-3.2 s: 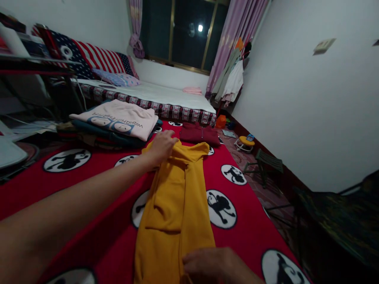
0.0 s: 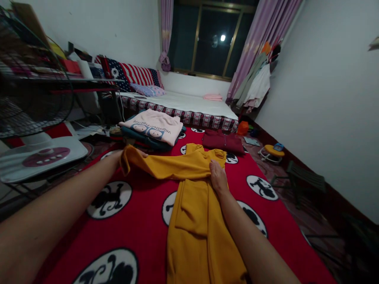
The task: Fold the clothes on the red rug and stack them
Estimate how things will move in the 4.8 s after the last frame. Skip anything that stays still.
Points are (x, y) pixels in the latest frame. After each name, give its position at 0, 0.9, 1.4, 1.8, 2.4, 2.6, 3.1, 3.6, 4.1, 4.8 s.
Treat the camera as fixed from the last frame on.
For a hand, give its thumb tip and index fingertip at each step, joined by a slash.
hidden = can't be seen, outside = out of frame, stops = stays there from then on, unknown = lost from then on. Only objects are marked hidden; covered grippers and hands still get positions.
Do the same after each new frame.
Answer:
mustard yellow long-sleeve top: (198, 201) (202, 203) (204, 197) (203, 194) (204, 197) (207, 196) (207, 198) (207, 218) (205, 223) (206, 221)
right hand: (211, 163)/(211, 160) (232, 166)/(220, 165) (216, 165)/(217, 165) (215, 170)/(210, 164) (214, 156)/(213, 151) (225, 157)/(228, 148) (219, 157)/(216, 155) (229, 188)/(220, 179) outside/(218, 275) (250, 277)/outside

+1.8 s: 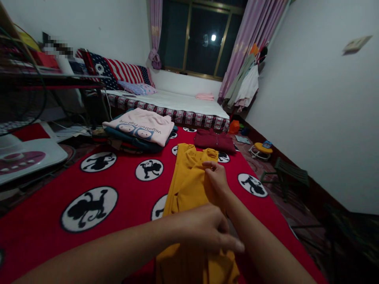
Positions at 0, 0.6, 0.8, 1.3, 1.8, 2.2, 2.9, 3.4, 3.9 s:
mustard yellow long-sleeve top: (194, 196) (196, 198) (199, 197) (199, 199) (199, 220) (196, 226) (197, 224) (198, 218) (198, 213)
left hand: (241, 243)/(220, 241) (215, 205)/(214, 188) (219, 209)/(214, 180) (219, 210)/(214, 180) (197, 187)/(205, 177) (201, 200)/(212, 194) (186, 276)/(195, 282) (186, 207)/(182, 197) (192, 213)/(195, 207)
right hand: (207, 170)/(201, 164) (205, 156)/(204, 151) (216, 157)/(219, 147) (210, 157)/(207, 154) (220, 188)/(211, 179) outside/(210, 282) (241, 279)/outside (218, 207)/(220, 197) (213, 207)/(211, 193)

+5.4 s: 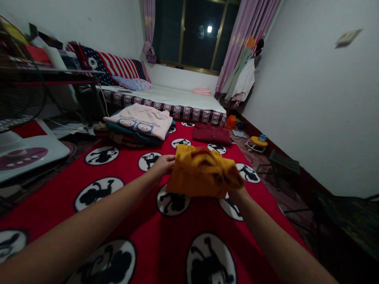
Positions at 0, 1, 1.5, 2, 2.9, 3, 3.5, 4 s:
mustard yellow long-sleeve top: (201, 172) (199, 178) (196, 181) (195, 178) (198, 167) (199, 168) (199, 167) (197, 166)
left hand: (185, 166)/(184, 168) (184, 161)/(187, 154) (196, 162)/(195, 155) (184, 155)/(177, 144) (172, 181)/(184, 177) (174, 182)/(184, 178) (171, 174)/(175, 170) (182, 187)/(187, 180)
right hand: (216, 170)/(212, 171) (221, 165)/(218, 159) (200, 162)/(202, 155) (209, 159)/(219, 154) (222, 187)/(215, 176) (226, 182)/(221, 172) (223, 177)/(221, 175) (209, 192)/(211, 185)

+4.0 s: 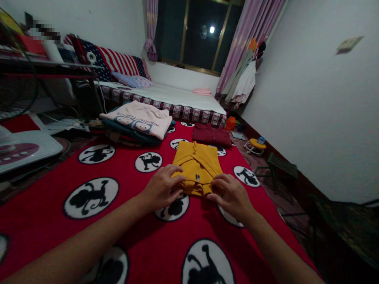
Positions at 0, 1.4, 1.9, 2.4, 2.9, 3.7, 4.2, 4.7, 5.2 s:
mustard yellow long-sleeve top: (197, 167) (200, 170) (208, 163) (213, 120) (200, 170) (198, 171) (199, 162) (199, 164) (199, 168)
left hand: (181, 190)/(186, 182) (188, 190)/(196, 183) (181, 183)/(191, 175) (176, 178)/(182, 167) (176, 176)/(181, 168) (188, 184)/(184, 170) (188, 181)/(183, 162) (189, 179)/(185, 167) (193, 175)/(195, 163)
right hand: (208, 195)/(210, 187) (193, 156)/(193, 150) (211, 141)/(216, 137) (233, 102)/(236, 102) (201, 196)/(200, 193) (188, 148)/(192, 143) (209, 138)/(209, 138) (208, 139)/(209, 142) (208, 155)/(207, 150)

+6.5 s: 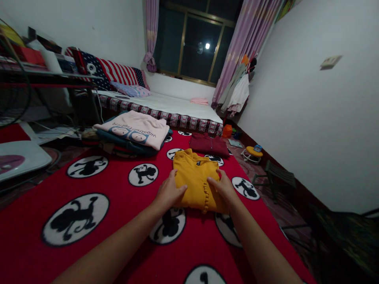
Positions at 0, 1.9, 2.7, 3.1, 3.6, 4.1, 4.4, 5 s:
mustard yellow long-sleeve top: (198, 181) (209, 143) stops
pale pink printed sweatshirt: (136, 129) (136, 129) (136, 129) (136, 129) (136, 129) (136, 129) (136, 129) (147, 134)
left hand: (184, 186)/(178, 171) (181, 180)/(185, 180) (179, 175)/(183, 174) (174, 175)/(179, 173) (174, 176)/(179, 175) (163, 162)/(168, 154) (132, 127)/(121, 122) (136, 126)/(132, 125)
right hand: (208, 176)/(215, 169) (220, 139)/(220, 139) (182, 157)/(187, 151) (177, 176)/(180, 167) (179, 179)/(180, 173) (183, 179)/(179, 176) stops

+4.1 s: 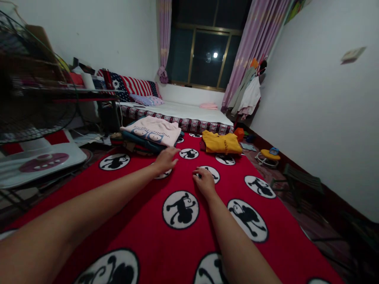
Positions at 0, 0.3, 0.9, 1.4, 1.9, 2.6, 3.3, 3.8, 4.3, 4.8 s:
pale pink printed sweatshirt: (154, 130) (154, 130) (163, 133) (164, 170) (163, 169) (163, 169) (163, 169) (163, 170) (170, 170) (177, 198)
left hand: (177, 158)/(181, 152) (150, 129)/(141, 124) (155, 126)/(151, 126) (171, 162)/(165, 149) (169, 165)/(162, 155) (181, 176)/(180, 175) (184, 179)/(183, 179) (182, 179)/(182, 177) (183, 187)/(184, 186) (217, 282)/(211, 279)
right hand: (195, 175)/(192, 173) (195, 175)/(192, 173) (195, 173)/(193, 172) (196, 169)/(197, 164) (195, 174)/(195, 166) (197, 167)/(197, 164) (198, 166)/(196, 166) (186, 176)/(192, 161) (190, 188)/(192, 177) (195, 181)/(198, 161)

